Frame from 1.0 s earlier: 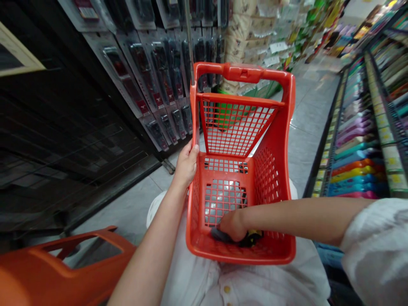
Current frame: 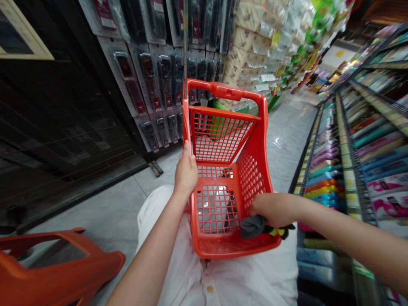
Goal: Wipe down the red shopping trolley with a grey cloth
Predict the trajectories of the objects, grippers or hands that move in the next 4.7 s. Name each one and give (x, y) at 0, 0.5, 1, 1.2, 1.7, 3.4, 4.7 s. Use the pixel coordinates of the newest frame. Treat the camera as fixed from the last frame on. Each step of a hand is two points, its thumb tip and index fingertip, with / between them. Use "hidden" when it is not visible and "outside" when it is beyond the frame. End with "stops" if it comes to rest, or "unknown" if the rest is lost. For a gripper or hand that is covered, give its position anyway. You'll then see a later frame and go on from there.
grey cloth: (256, 226) (248, 233) (243, 233) (229, 239) (261, 235) hidden (223, 175)
left hand: (196, 156)/(191, 139) (194, 156)/(189, 139) (193, 156)/(189, 139) (192, 154)/(189, 139) (191, 152)/(188, 137) (192, 137)/(181, 121) (190, 136)/(188, 112)
right hand: (266, 222)/(258, 229) (255, 233)/(250, 235) (249, 234)/(242, 234) (240, 244)/(231, 240) (269, 248)/(264, 256) unknown

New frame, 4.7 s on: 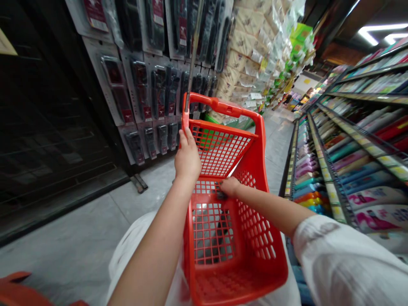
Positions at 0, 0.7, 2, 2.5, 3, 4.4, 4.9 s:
grey cloth: (221, 193) (210, 194) (208, 211) (206, 213) (240, 164) (231, 183) hidden
right hand: (227, 193)/(224, 192) (210, 204)/(205, 194) (212, 230)/(203, 211) (210, 229)/(200, 210) (240, 176)/(241, 178) (233, 184)/(230, 181) unknown

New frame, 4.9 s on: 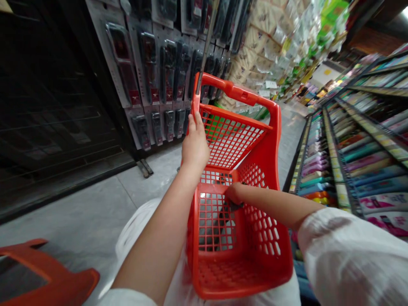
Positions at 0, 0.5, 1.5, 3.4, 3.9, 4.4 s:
grey cloth: hidden hidden (249, 171) hidden (240, 170) (244, 215)

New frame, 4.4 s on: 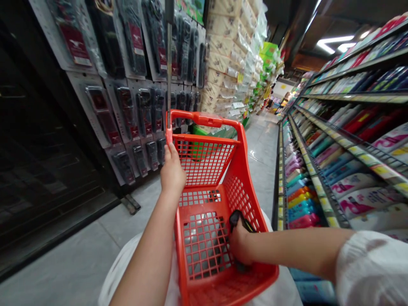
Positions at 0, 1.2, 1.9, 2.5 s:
grey cloth: (238, 229) (240, 159) (235, 208) (247, 195)
right hand: (239, 262)/(235, 252) (232, 165)/(232, 166) (237, 205)/(232, 199) (238, 206)/(237, 206)

